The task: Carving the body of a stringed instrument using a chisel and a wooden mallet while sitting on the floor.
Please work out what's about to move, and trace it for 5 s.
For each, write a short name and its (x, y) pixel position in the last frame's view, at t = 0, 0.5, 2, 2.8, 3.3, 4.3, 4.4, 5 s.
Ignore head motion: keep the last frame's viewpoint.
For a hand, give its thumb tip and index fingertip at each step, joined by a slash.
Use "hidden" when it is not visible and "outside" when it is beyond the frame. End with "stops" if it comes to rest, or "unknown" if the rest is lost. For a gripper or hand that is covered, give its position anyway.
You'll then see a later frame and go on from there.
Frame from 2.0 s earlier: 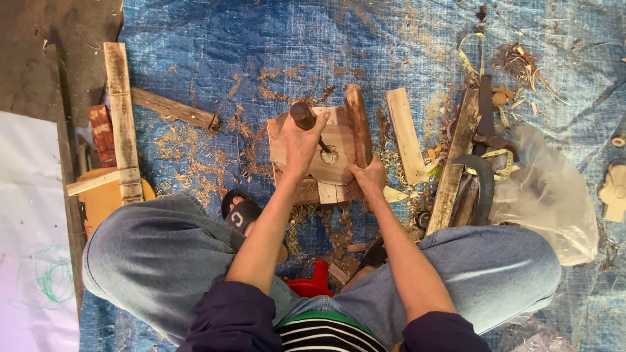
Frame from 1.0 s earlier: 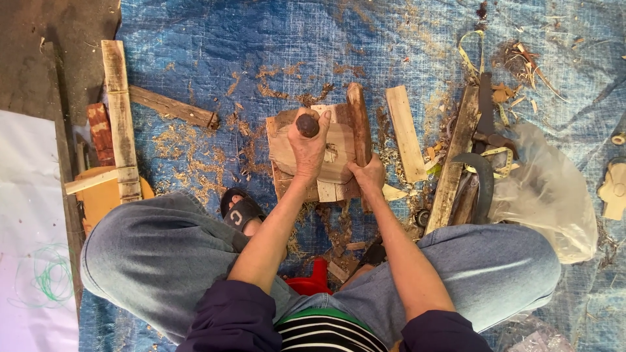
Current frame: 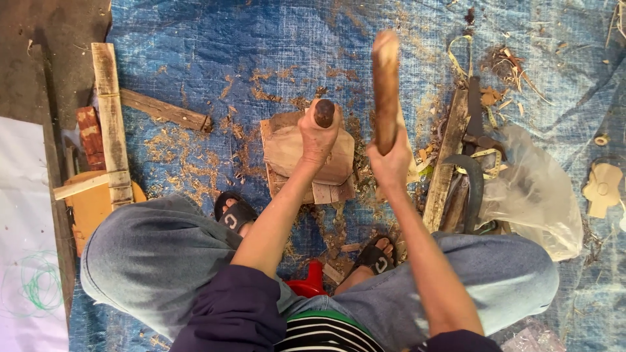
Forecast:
wooden-handled chisel: (324, 117) (334, 120) (328, 129) (335, 93) (336, 85) (354, 106) (351, 120) (322, 148)
wooden stick mallet: (385, 110) (336, 105) (331, 111) (359, 157) (360, 158) (343, 125) (331, 138) (407, 127)
left hand: (339, 105)/(333, 115) (344, 116)/(338, 117) (351, 119)/(343, 112) (343, 91)/(338, 88) (342, 87)/(336, 79) (352, 126)/(344, 125) (346, 135)/(338, 131) (346, 149)/(337, 148)
right hand: (365, 142)/(382, 129) (376, 144)/(375, 117) (358, 155)/(364, 132) (340, 175)/(359, 171) (340, 172)/(357, 173) (361, 172)/(373, 153) (353, 183)/(363, 161) (373, 164)/(380, 152)

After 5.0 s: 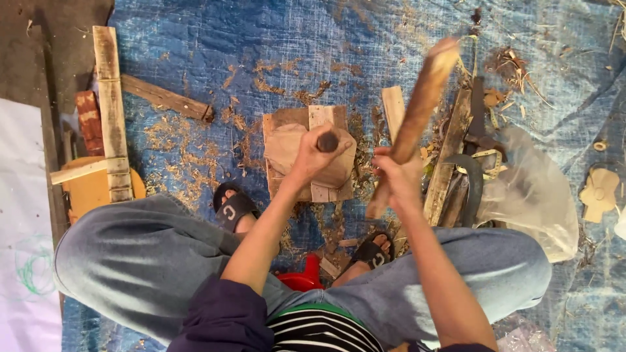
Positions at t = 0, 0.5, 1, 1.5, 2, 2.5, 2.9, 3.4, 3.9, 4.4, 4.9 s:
wooden-handled chisel: (327, 143) (273, 143) (285, 141) (288, 144) (241, 141) (279, 134) (293, 132) (312, 130) (318, 129) (320, 135) (340, 120)
wooden stick mallet: (413, 125) (357, 137) (353, 149) (352, 153) (355, 143) (372, 146) (369, 150) (366, 152) (364, 153) (364, 150) (421, 87)
carved wooden instrument body: (307, 155) (311, 153) (306, 160) (303, 160) (300, 163) (319, 151) (320, 153) (320, 151) (320, 148) stops
left hand: (351, 145)/(342, 143) (289, 130)/(278, 133) (307, 137)/(292, 132) (305, 136)/(288, 136) (252, 130)/(242, 138) (290, 132)/(275, 126) (307, 110)/(299, 118) (332, 115)/(324, 136) (337, 117)/(329, 134) (339, 121)/(333, 135) (354, 115)/(350, 121)
right hand: (377, 161)/(385, 150) (343, 162)/(356, 153) (337, 174)/(351, 167) (334, 173)/(351, 169) (337, 160)/(356, 157) (351, 162)/(369, 161) (350, 163)/(367, 163) (347, 165)/(365, 165) (347, 167)/(365, 165) (349, 166)/(367, 163) (396, 135)/(418, 122)

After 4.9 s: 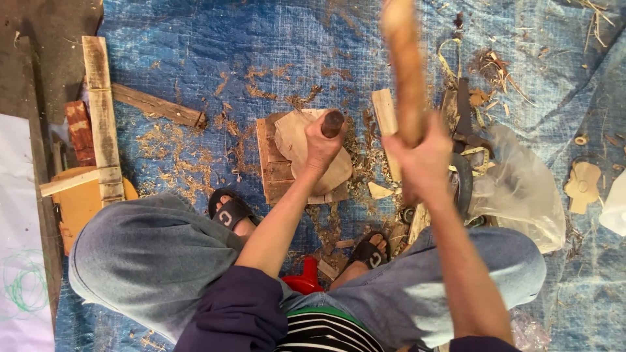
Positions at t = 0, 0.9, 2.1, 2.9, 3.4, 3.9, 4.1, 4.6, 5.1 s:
wooden-handled chisel: (331, 127) (335, 128) (263, 148) (262, 152) (260, 157) (267, 151) (267, 152) (269, 161) (291, 142)
wooden stick mallet: (409, 93) (379, 102) (361, 155) stops
left hand: (344, 122)/(341, 127) (349, 124)/(342, 127) (255, 122)/(260, 133) (242, 136)/(244, 145) (243, 140)/(244, 149) (255, 130)/(259, 141) (254, 132)/(258, 143) (247, 148)/(254, 157) (296, 122)/(293, 130)
right hand: (387, 140)/(407, 126) (370, 156)/(382, 134) (341, 169)/(357, 166) stops

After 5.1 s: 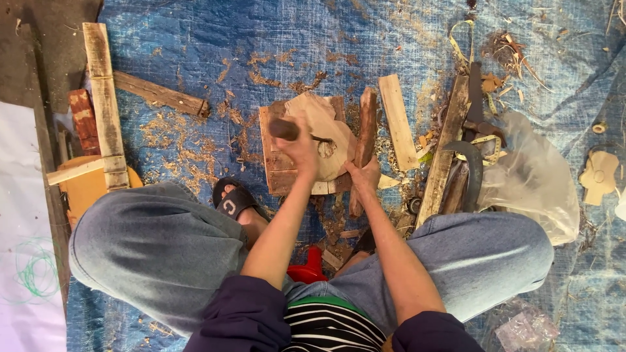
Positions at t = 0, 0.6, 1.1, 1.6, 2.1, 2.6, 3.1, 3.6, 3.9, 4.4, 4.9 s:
wooden-handled chisel: (295, 132) (273, 145) (304, 139) (293, 142) (293, 147) (293, 150) (291, 139) (286, 140) (290, 148) (294, 149) (296, 147)
wooden stick mallet: (365, 147) (363, 147) (365, 147) (362, 146) (365, 139) (357, 130) stops
carved wooden instrument body: (320, 136) (319, 137) (321, 137) (316, 139) (312, 146) (307, 154) stops
left hand: (301, 111)/(298, 120) (261, 125)/(256, 134) (328, 130)/(322, 135) (301, 121)/(304, 135) (308, 129)/(307, 144) (310, 132)/(308, 144) (312, 125)/(302, 127) (300, 118)/(287, 123) (305, 126)/(302, 139) stops
right hand: (345, 161)/(362, 157) (343, 163)/(360, 158) (343, 163)/(360, 158) (341, 162)/(359, 157) (346, 157)/(362, 153) (341, 151)/(359, 145) stops

